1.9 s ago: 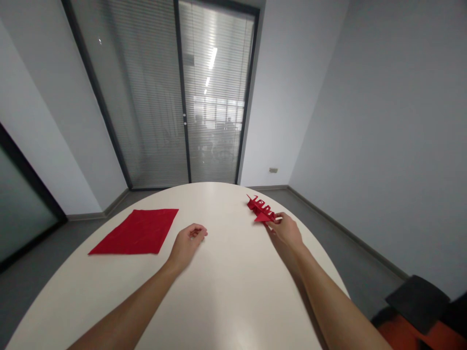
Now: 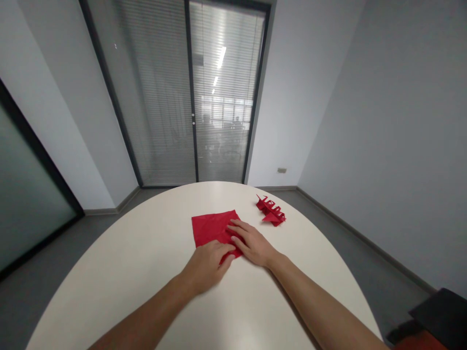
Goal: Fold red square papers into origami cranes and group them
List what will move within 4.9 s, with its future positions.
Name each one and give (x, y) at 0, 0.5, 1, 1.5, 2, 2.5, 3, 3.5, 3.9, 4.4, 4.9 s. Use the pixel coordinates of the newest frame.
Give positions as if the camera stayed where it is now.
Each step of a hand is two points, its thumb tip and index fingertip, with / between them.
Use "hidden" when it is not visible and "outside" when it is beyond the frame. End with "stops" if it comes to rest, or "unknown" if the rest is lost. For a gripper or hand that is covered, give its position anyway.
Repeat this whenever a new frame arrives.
red square paper: (217, 233) (223, 255) (228, 261) (224, 250) (221, 246) (221, 247) (227, 257) (228, 257) (220, 241) (220, 236) (221, 235)
left hand: (231, 254)/(236, 252) (221, 252)/(222, 235) (218, 249)/(219, 233) (221, 251)/(222, 235) (206, 237)/(205, 224) (207, 239)/(206, 227) (217, 248)/(219, 232) (217, 247)/(223, 232) (213, 239)/(216, 229) (222, 255)/(221, 234) (223, 260)/(224, 246)
right hand: (234, 238)/(227, 228) (228, 245)/(225, 235) (225, 245)/(228, 228) (228, 240)/(227, 226) (222, 250)/(227, 229) (222, 253)/(227, 231) (223, 249)/(226, 230) (227, 251)/(228, 229) (223, 268)/(221, 236) (229, 267)/(226, 236) (230, 256)/(226, 240)

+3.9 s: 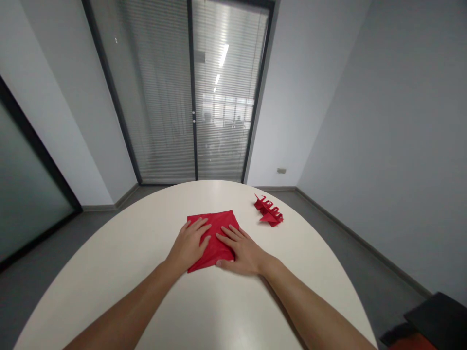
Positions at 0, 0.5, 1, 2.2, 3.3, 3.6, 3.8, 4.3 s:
left hand: (208, 237)/(211, 227) (217, 253)/(217, 232) (217, 258)/(219, 244) (196, 231)/(199, 230) (193, 231)/(191, 217) (202, 235)/(205, 218) (209, 241)/(213, 227) (213, 241)/(218, 228)
right hand: (217, 266)/(216, 234) (223, 265)/(222, 234) (225, 255)/(222, 238) (236, 226)/(240, 235) (232, 226)/(236, 212) (231, 227)/(235, 213) (231, 226)/(235, 213) (215, 242)/(212, 224)

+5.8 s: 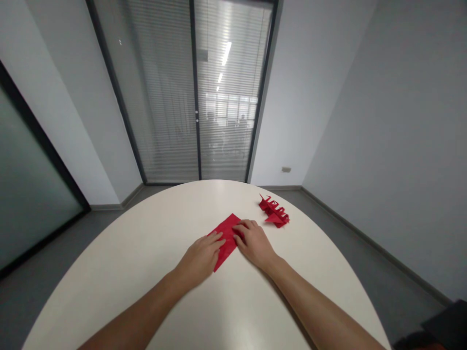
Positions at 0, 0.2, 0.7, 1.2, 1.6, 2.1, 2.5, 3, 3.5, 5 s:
left hand: (214, 249)/(225, 239) (221, 251)/(226, 243) (214, 244)/(219, 236) (216, 247)/(220, 243) (217, 248)/(222, 239) (220, 248)/(220, 243) (220, 249)/(223, 239) (219, 246)/(222, 241) (212, 237)/(218, 235) (212, 231)/(216, 228)
right hand: (236, 235)/(232, 228) (235, 236)/(231, 231) (232, 246)/(232, 227) (234, 241)/(232, 228) (234, 236)/(234, 231) (234, 237)/(234, 230) (226, 251)/(226, 233) (229, 244)/(225, 244) (230, 243)/(229, 234) (238, 229)/(232, 228)

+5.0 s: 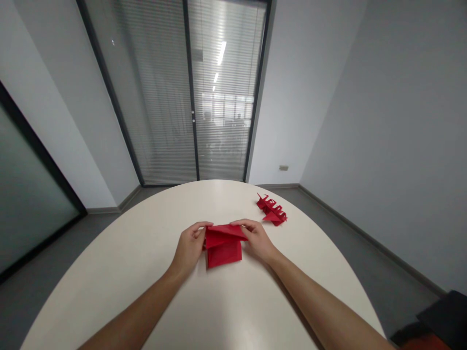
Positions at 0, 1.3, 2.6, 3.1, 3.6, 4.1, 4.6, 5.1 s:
red square paper: (223, 244) (229, 243) (227, 242) (226, 242) (227, 243) (224, 233) (224, 232) (224, 238)
left hand: (210, 230)/(214, 226) (212, 237)/(214, 228) (220, 253)/(223, 234) (217, 250)/(220, 226) (218, 251)/(224, 243) (218, 248)/(223, 238) (220, 248)/(225, 243) (216, 245)/(221, 236)
right hand: (236, 227)/(230, 226) (234, 229)/(231, 223) (234, 239)/(229, 220) (233, 240)/(229, 234) (238, 247)/(226, 243) (232, 254)/(220, 242) (233, 240)/(226, 235) (229, 251)/(224, 230)

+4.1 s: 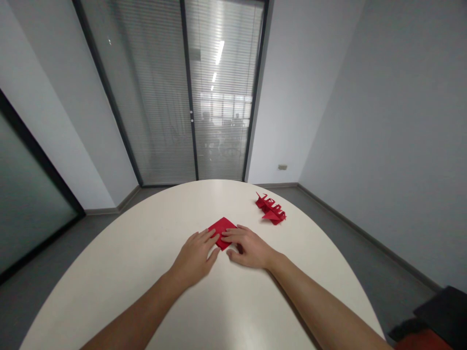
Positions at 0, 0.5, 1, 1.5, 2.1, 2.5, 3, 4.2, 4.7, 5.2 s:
left hand: (217, 248)/(222, 238) (219, 248)/(224, 243) (214, 245)/(219, 236) (212, 238)/(214, 239) (207, 224)/(201, 220) (208, 227)/(202, 215) (211, 238)/(216, 228) (208, 230)/(210, 226) (207, 239)/(206, 229) (220, 254)/(226, 240)
right hand: (230, 254)/(219, 242) (231, 240)/(224, 235) (227, 251)/(222, 230) (228, 245)/(234, 212) (232, 228)/(232, 229) (234, 226)/(234, 217) (224, 251)/(217, 232) (234, 226)/(236, 218) (233, 234)/(234, 219) (235, 235)/(236, 215)

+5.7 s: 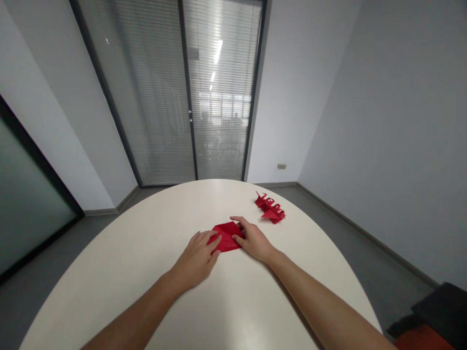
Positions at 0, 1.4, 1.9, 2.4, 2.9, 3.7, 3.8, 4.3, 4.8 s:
left hand: (218, 250)/(224, 240) (214, 244)/(220, 234) (218, 252)/(217, 231) (218, 253)/(218, 232) (217, 250)/(219, 232) (216, 245)/(223, 234) (217, 247)/(224, 235) (215, 241)/(219, 231) (211, 234)/(217, 227)
right hand: (236, 237)/(230, 220) (219, 265)/(217, 231) (220, 261)/(222, 229) (220, 260)/(222, 228) (226, 253)/(221, 229) (229, 238)/(224, 233) (228, 236)/(225, 233) (227, 238)/(223, 221) (229, 239)/(234, 204)

